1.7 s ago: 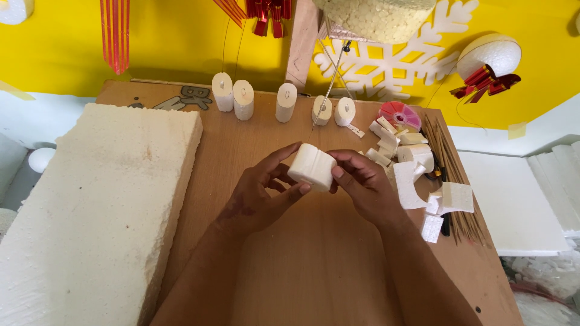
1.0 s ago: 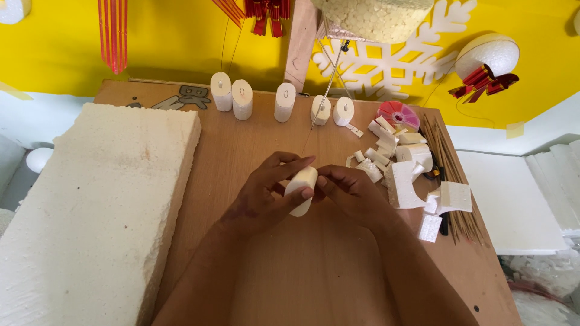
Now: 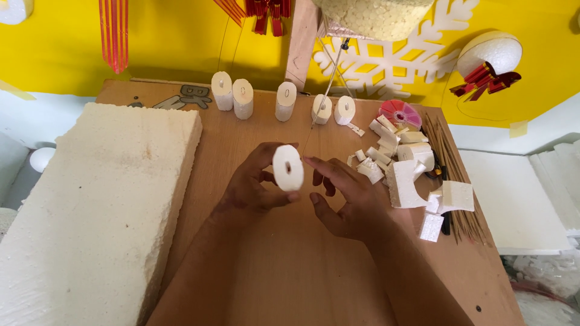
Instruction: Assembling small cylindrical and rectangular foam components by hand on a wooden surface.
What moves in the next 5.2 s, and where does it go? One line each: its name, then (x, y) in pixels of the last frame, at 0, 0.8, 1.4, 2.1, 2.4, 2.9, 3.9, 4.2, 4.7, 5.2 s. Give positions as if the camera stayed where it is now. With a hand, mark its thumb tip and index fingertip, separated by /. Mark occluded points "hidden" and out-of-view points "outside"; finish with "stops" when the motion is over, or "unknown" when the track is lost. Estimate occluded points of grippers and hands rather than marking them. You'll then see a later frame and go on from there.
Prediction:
white oval foam piece with a hole: (287, 168) (289, 176) (308, 177) (305, 174) (305, 172) (305, 169) stops
left hand: (304, 194)/(292, 145) (297, 179)/(290, 161) (296, 198)/(291, 152) (291, 185)/(292, 158) (289, 183)/(292, 157) (288, 179)/(291, 155) (289, 179)/(290, 153) (289, 178)/(292, 154) stops
right hand: (313, 192)/(305, 159) (319, 175)/(313, 183) (312, 199)/(320, 173) (318, 194)/(316, 172) (318, 192)/(316, 171) (319, 188)/(316, 169) (319, 185)/(315, 168) stops

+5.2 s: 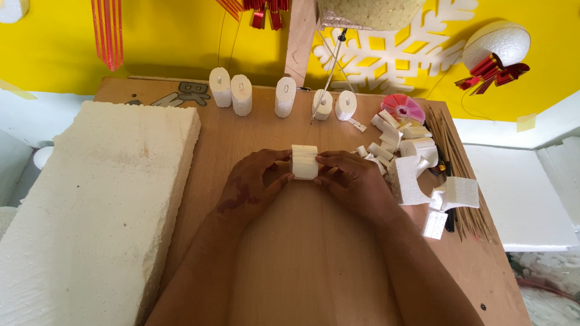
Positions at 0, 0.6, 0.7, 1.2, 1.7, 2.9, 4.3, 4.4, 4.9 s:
left hand: (290, 171)/(290, 148) (289, 171)/(290, 149) (289, 170)/(289, 149) (289, 169)/(290, 148) (289, 169)/(291, 146) (288, 165)/(290, 147) (288, 163)/(288, 147) stops
right hand: (320, 181)/(315, 162) (322, 179)/(315, 161) (322, 178)/(315, 161) (321, 178)/(316, 159) (320, 178)/(317, 158) (324, 174)/(318, 154) (321, 169)/(317, 151) stops

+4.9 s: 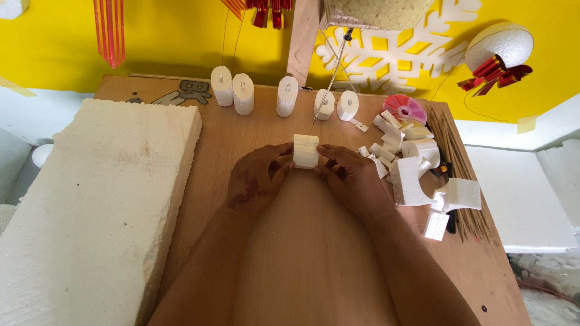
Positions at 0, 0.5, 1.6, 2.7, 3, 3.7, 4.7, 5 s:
left hand: (287, 160)/(289, 144) (289, 158)/(290, 142) (288, 157)/(290, 141) (289, 153)/(289, 136) (289, 152)/(289, 136) (287, 152)/(288, 137) (288, 149)/(291, 133) (290, 148)/(291, 132)
right hand: (323, 167)/(318, 149) (323, 167)/(318, 148) (322, 164)/(319, 145) (324, 162)/(319, 143) stops

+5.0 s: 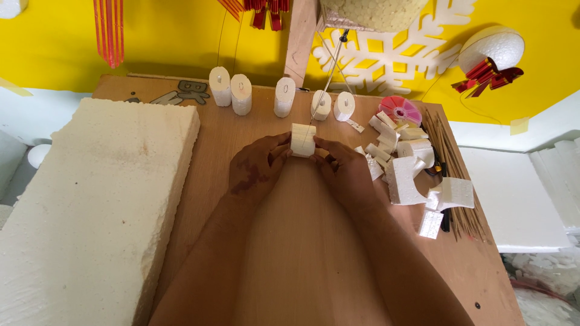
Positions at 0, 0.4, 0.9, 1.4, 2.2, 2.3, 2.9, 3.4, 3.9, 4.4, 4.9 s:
white oval foam piece with a hole: (303, 140) (303, 139) (303, 139) (303, 138) (303, 137) (303, 137) (303, 135) (293, 130) (286, 124) (285, 125) (268, 133)
white oval foam piece with a hole: hidden hidden hidden hidden hidden hidden hidden (314, 134) (317, 138) (334, 138) (334, 137)
left hand: (287, 147)/(289, 132) (288, 146)/(288, 130) (289, 146)/(289, 130) (289, 145)/(287, 130) (290, 143)/(289, 129) (290, 143)/(289, 128) (289, 139)/(289, 126) (287, 138)/(284, 124) (262, 148)/(275, 125) (277, 143)/(276, 131) (259, 145)/(252, 130)
right hand: (319, 158)/(317, 140) (319, 157)/(315, 137) (320, 157)/(315, 137) (318, 156)/(315, 137) (319, 154)/(315, 136) (319, 153)/(315, 134) (318, 151)/(315, 133) (322, 148)/(326, 134) (328, 163)/(315, 139) (338, 157)/(332, 144) (355, 156)/(351, 145)

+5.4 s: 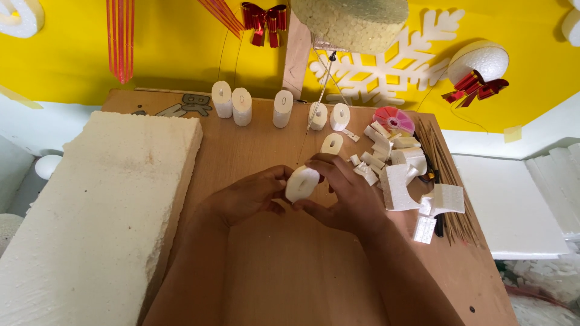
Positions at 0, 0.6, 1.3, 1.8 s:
white oval foam piece with a hole: (302, 184) (354, 148) (351, 135) (349, 128)
left hand: (284, 183)/(304, 186) (312, 189)/(313, 189) (305, 202)/(311, 192) (306, 204)/(311, 201)
right hand: (299, 199)/(308, 165) (344, 162)/(358, 126) (321, 157)/(329, 139) (333, 151)/(332, 143)

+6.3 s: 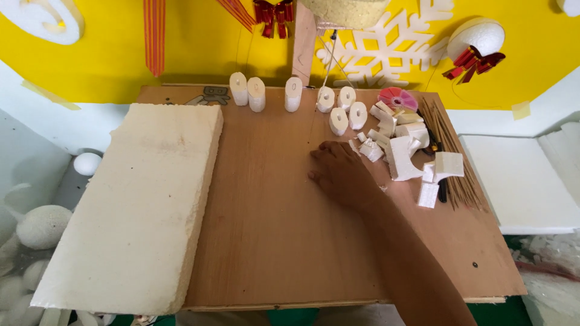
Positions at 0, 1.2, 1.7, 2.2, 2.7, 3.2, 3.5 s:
tall white oval foam cylinder: (293, 94) (293, 94) (293, 94) (293, 94) (287, 90) (263, 135) (301, 173)
right hand: (313, 172)/(313, 155) (320, 171)/(316, 151) (319, 167)/(315, 160) (291, 170)/(289, 161) (268, 117)/(274, 94) (251, 160)/(258, 144) (305, 196)/(304, 175)

